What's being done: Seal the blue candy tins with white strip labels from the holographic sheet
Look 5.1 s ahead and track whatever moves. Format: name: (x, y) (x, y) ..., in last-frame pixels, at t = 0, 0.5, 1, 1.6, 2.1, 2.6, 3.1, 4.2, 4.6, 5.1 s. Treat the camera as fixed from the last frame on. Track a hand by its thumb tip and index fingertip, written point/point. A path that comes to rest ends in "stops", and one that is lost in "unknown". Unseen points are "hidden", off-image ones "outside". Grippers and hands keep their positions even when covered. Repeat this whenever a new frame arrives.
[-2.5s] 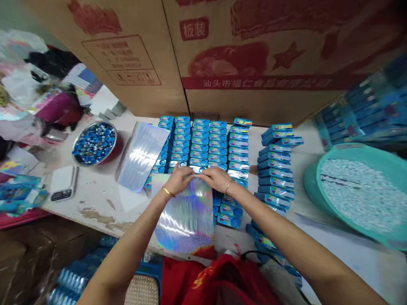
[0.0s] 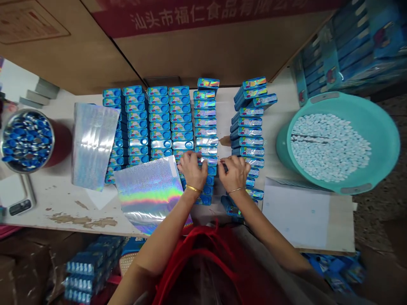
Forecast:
holographic label sheet: (151, 194) (151, 194) (151, 205) (149, 202) (149, 202) (149, 202) (146, 207) (145, 209) (148, 206) (148, 206)
shiny strip label: hidden hidden hidden (176, 181) (212, 173) (210, 171) (203, 173) hidden hidden hidden
shiny strip label: hidden hidden hidden hidden hidden hidden hidden (149, 192) (194, 194) (210, 182)
left hand: (205, 159)/(200, 156) (188, 158)/(186, 152) (164, 167)/(168, 162) (166, 181)/(162, 184) (203, 170)/(201, 172) (204, 169)/(192, 161) (162, 167)/(165, 161) (146, 189)/(145, 193) (189, 192)/(184, 194) (203, 182)/(198, 174)
right hand: (219, 162)/(220, 162) (212, 166)/(209, 154) (174, 169)/(169, 160) (188, 179)/(185, 177) (222, 174)/(223, 177) (219, 174)/(218, 171) (211, 170)/(210, 164) (170, 177)/(167, 170) (201, 193)/(202, 198) (219, 181)/(217, 185)

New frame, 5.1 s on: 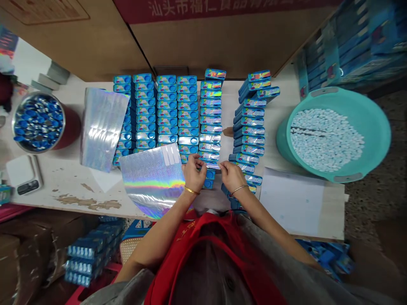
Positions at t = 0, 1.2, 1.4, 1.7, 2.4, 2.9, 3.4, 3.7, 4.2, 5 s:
holographic label sheet: (154, 180) (155, 189) (154, 189) (152, 191) (148, 191) (148, 191) (148, 191) (148, 191) (152, 195) (146, 204)
shiny strip label: hidden hidden hidden hidden (175, 184) (209, 177) (211, 177) (207, 178) hidden hidden
left hand: (205, 165)/(200, 157) (154, 154)/(153, 150) (153, 153)/(153, 155) (153, 160)/(156, 158) (168, 184)/(163, 186) (201, 176)/(199, 178) (202, 174)/(191, 164) (193, 171)/(188, 164) (150, 163)/(149, 161) (131, 194)/(131, 196)
right hand: (220, 165)/(218, 169) (174, 158)/(172, 151) (161, 155)/(160, 151) (157, 153)/(161, 157) (185, 181)/(184, 182) (219, 179)/(219, 182) (218, 179)/(217, 174) (216, 179)/(214, 174) (155, 161)/(155, 157) (158, 167)/(159, 162)

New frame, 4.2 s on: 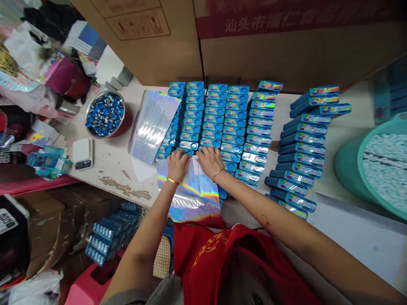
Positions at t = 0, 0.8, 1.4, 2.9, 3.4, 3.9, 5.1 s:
holographic label sheet: (189, 190) (190, 194) (176, 185) stops
row of blue candy tins: (258, 139) (258, 139) (258, 139) (258, 139) (249, 144) (261, 149) (265, 153)
shiny strip label: hidden (189, 185) (258, 202) (247, 195) hidden hidden hidden
left hand: (191, 159)/(190, 157) (184, 183)/(181, 185) (250, 196)/(240, 197) (246, 200)/(244, 181) (246, 195)/(257, 167) (263, 206)/(276, 175) (278, 121)/(268, 115)
right hand: (197, 158)/(196, 154) (207, 163)/(204, 159) (288, 200)/(263, 198) (260, 187)/(257, 181) (246, 125)/(251, 111) (257, 131)/(261, 117) (266, 98)/(268, 88)

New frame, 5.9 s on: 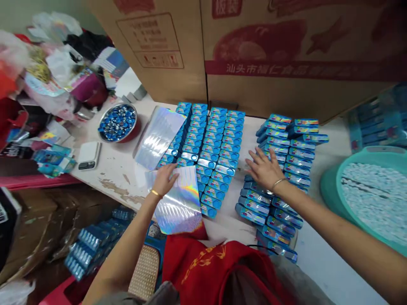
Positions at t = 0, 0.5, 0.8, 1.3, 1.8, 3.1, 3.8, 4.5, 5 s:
holographic label sheet: (176, 199) (184, 203) (188, 194) (194, 185) (201, 176) (204, 152) (202, 167) (202, 166) (206, 149)
shiny strip label: hidden hidden hidden hidden (206, 128) (236, 108) stops
shiny strip label: hidden hidden hidden hidden hidden hidden hidden (206, 143) (222, 122)
left hand: (178, 173)/(178, 166) (182, 175)/(184, 169) (185, 158)/(183, 163) (198, 148)/(203, 148) (201, 127)/(197, 131) (231, 107)/(225, 99) (204, 136)/(204, 139) (200, 140)/(201, 141) (217, 118)/(213, 121)
right hand: (245, 170)/(244, 164) (192, 173)/(193, 176) (194, 159)/(194, 161) (204, 143)/(205, 149) (218, 132)/(214, 131) (243, 112)/(238, 112) (209, 137)/(208, 141) (211, 135)/(211, 140) (228, 120)/(227, 128)

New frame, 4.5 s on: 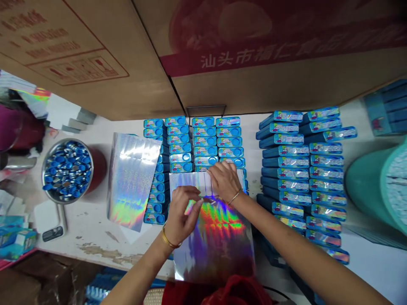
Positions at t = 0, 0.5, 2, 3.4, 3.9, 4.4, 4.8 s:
holographic label sheet: (211, 226) (213, 215) (209, 232) (213, 219) (213, 219) (213, 219) (209, 229)
shiny strip label: (207, 199) (220, 155) (230, 132) hidden hidden hidden hidden
shiny strip label: hidden hidden hidden (231, 146) (234, 138) (232, 141) hidden
left hand: (199, 199)/(200, 199) (213, 152)/(207, 156) (193, 178)/(191, 177) (217, 146)/(215, 150) (228, 138)/(220, 134) (210, 153)/(209, 150) (187, 180)/(186, 177)
right hand: (209, 172)/(209, 173) (230, 153)/(230, 163) (200, 176)/(200, 176) (242, 145)/(242, 153) (245, 138)/(245, 141) (244, 149)/(239, 146) (192, 180)/(194, 178)

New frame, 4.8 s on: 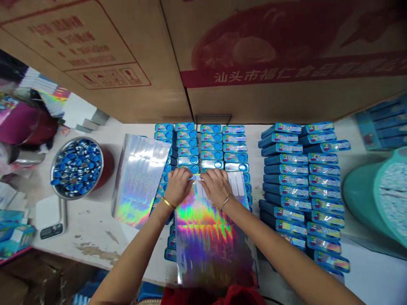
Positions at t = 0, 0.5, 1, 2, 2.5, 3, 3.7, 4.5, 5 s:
shiny strip label: hidden hidden hidden hidden (191, 187) (241, 157) (239, 154) (237, 155) hidden
left hand: (194, 181)/(193, 177) (192, 183)/(197, 177) (194, 181)/(192, 176) (192, 186)/(196, 181) (185, 189)/(178, 191) (231, 155)/(228, 159) (235, 151)/(221, 137) (209, 166)/(206, 156) (179, 189)/(179, 179)
right hand: (199, 181)/(200, 179) (199, 179)/(200, 177) (199, 179)/(197, 173) (197, 176)/(199, 178) (209, 181)/(199, 178) (252, 157)/(252, 166) (257, 150)/(248, 146) (251, 166)/(250, 153) (244, 168)/(246, 160)

